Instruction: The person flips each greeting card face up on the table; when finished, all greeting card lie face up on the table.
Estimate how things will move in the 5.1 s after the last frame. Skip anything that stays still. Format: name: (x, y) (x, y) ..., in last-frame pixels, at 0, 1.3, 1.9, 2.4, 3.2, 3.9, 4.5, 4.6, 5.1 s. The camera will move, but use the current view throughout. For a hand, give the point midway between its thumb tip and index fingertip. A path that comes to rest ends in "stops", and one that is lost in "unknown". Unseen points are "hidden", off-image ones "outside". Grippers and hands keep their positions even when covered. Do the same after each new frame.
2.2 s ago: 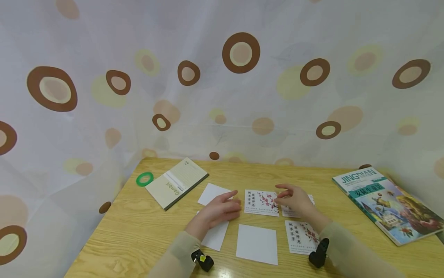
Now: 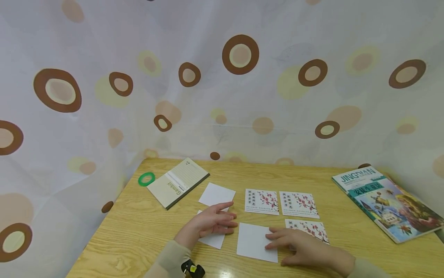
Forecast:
carnation greeting card: (257, 242) (258, 242) (257, 241) (258, 238) (258, 233) (259, 231) (261, 225) stops
left hand: (238, 206) (241, 207) (241, 209) (244, 212) (244, 216) stops
right hand: (275, 250) (273, 250) (273, 250) (274, 247) (276, 238) (279, 226) (280, 225) (280, 224) (283, 217)

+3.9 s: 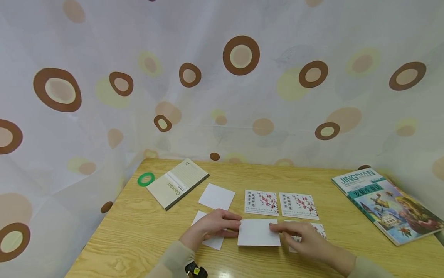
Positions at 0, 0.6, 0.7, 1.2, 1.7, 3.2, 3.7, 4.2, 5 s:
left hand: (246, 218) (245, 217) (245, 217) (246, 216) (248, 216) (250, 213) (250, 213) (248, 210) (234, 199)
right hand: (278, 227) (280, 227) (280, 225) (282, 218) (282, 214) (283, 218) (281, 220) (280, 219) (272, 202)

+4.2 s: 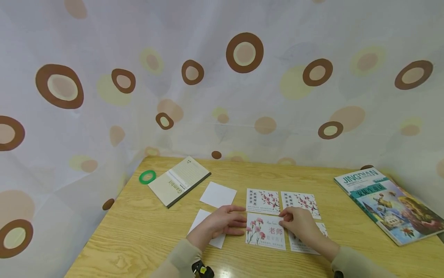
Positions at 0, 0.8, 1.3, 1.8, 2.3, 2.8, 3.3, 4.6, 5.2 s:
left hand: (249, 209) (236, 198) (220, 190) (211, 188) (206, 188) (205, 188) (206, 189) (205, 191) (206, 187)
right hand: (282, 218) (274, 201) (255, 196) (239, 197) (231, 201) (227, 203) (228, 204) (229, 194) (234, 182)

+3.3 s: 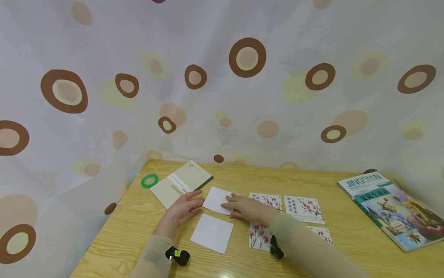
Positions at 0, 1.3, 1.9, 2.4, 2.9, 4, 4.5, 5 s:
plum blossom greeting card: (220, 201) (215, 197) (223, 193) (224, 195) (225, 196) (229, 198) stops
left hand: (208, 193) (208, 195) (208, 191) (211, 190) (212, 190) (216, 191) stops
right hand: (230, 208) (231, 197) (237, 185) (239, 181) (242, 180) (247, 186) (246, 189) (246, 190)

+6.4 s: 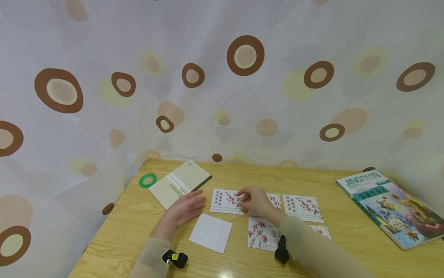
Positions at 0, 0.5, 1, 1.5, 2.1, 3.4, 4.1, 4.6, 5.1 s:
plum blossom greeting card: (211, 232) (211, 232) (211, 232) (210, 233) (210, 233) (209, 229) (208, 223) (210, 220) (215, 216)
left hand: (207, 193) (201, 197) (197, 199) (197, 199) (198, 200) (202, 202) stops
right hand: (242, 198) (232, 214) (229, 229) (224, 239) (223, 240) (224, 238) (225, 228) (227, 220) (231, 209)

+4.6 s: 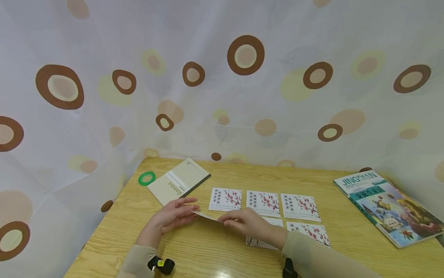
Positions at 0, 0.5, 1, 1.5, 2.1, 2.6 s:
plum blossom greeting card: (209, 218) (214, 214) (216, 215) (218, 218) (222, 220) (222, 222)
left hand: (201, 201) (202, 200) (203, 201) (205, 202) (210, 204) (211, 205)
right hand: (226, 218) (230, 208) (233, 204) (236, 203) (240, 204) (241, 208)

